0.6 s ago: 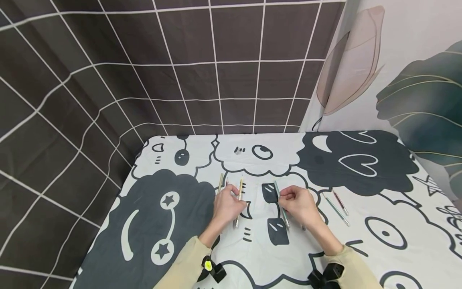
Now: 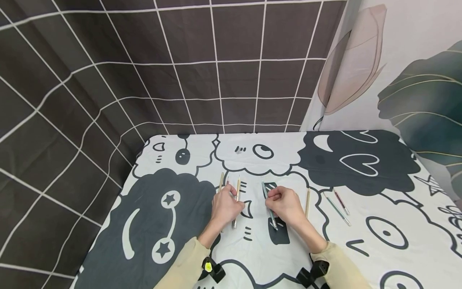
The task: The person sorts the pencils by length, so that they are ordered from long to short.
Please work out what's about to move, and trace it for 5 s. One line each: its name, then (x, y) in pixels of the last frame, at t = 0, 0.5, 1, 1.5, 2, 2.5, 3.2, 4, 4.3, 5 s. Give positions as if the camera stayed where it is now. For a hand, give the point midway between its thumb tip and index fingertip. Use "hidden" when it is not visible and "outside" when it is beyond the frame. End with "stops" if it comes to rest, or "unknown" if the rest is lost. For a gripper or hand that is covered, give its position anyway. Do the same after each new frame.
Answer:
long green pencil: (269, 206) (262, 207) (258, 208) (255, 208) (253, 209) (248, 210) (245, 209) stops
right hand: (273, 201) (266, 203) (262, 204) (258, 206) (258, 207) (252, 207) (250, 207) stops

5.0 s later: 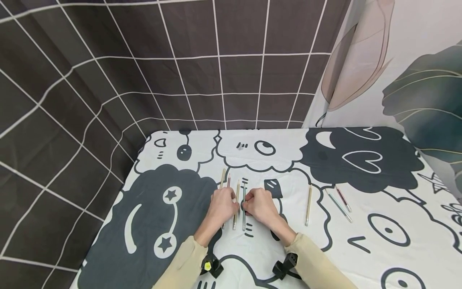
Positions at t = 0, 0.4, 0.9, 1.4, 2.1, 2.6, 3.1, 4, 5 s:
left hand: (238, 202) (242, 198) (262, 199) (282, 200) (302, 203) (308, 204) (312, 203) (312, 207) (311, 208)
right hand: (248, 204) (253, 202) (275, 197) (305, 197) (348, 202) (351, 203) (351, 205) (348, 206) (347, 207)

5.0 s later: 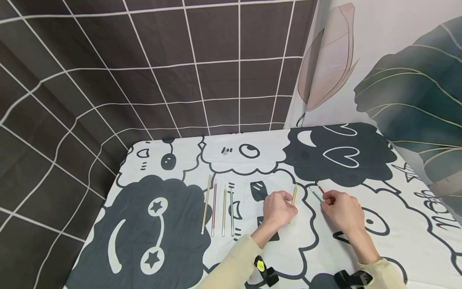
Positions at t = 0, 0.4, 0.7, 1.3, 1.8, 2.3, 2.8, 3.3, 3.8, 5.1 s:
short yellow pencil: (293, 204) (292, 201) (291, 200) (288, 199) (286, 199) (284, 198) (279, 198) (271, 198) (257, 200) (242, 207)
short green pencil: (322, 202) (322, 202) (322, 202) (322, 202) (322, 202) (320, 202) (317, 201) (310, 201) (303, 203) (277, 208)
left hand: (296, 206) (296, 204) (295, 204) (293, 202) (291, 201) (289, 201) (283, 201) (275, 200) (260, 202) (245, 208)
right hand: (330, 203) (329, 203) (329, 200) (327, 199) (324, 202) (325, 203) (324, 202) (315, 201) (309, 202) (282, 208)

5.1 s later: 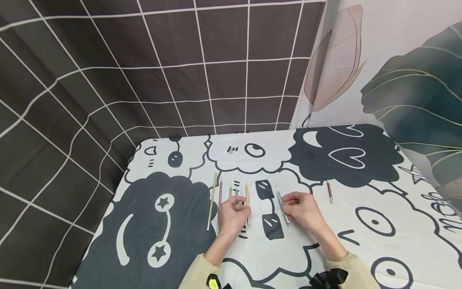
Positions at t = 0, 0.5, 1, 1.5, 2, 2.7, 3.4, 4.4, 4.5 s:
short green pencil: (282, 206) (276, 206) (274, 206) (272, 206) (270, 207) (266, 209) (258, 212) stops
left hand: (251, 206) (249, 207) (248, 209) (248, 214) (248, 214) (247, 215) stops
right hand: (287, 206) (282, 206) (280, 207) (278, 207) (276, 208) (271, 210) (264, 212) (260, 214) (260, 214)

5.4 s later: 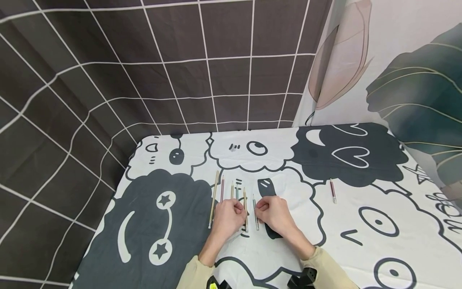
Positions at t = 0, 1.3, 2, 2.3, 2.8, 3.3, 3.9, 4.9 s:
short red pencil: (333, 191) (333, 191) (333, 191) (333, 191) (333, 191) (333, 190) (333, 190) (315, 194)
left hand: (246, 212) (230, 200) stops
right hand: (260, 211) (326, 192) (344, 191) (346, 191) (345, 191) (343, 190) (342, 193) (321, 198)

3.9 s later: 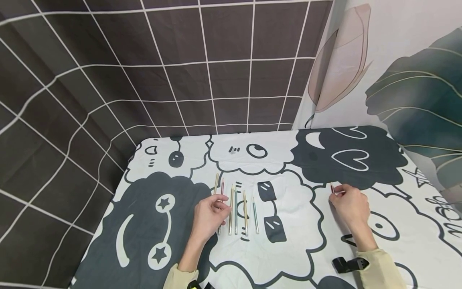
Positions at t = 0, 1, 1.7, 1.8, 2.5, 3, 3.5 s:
short red pencil: (334, 193) (315, 197) (291, 203) (287, 203) (273, 207) (266, 210) (264, 211)
right hand: (342, 196) (321, 202) (298, 209) (294, 210) (280, 216) (273, 217) (270, 216)

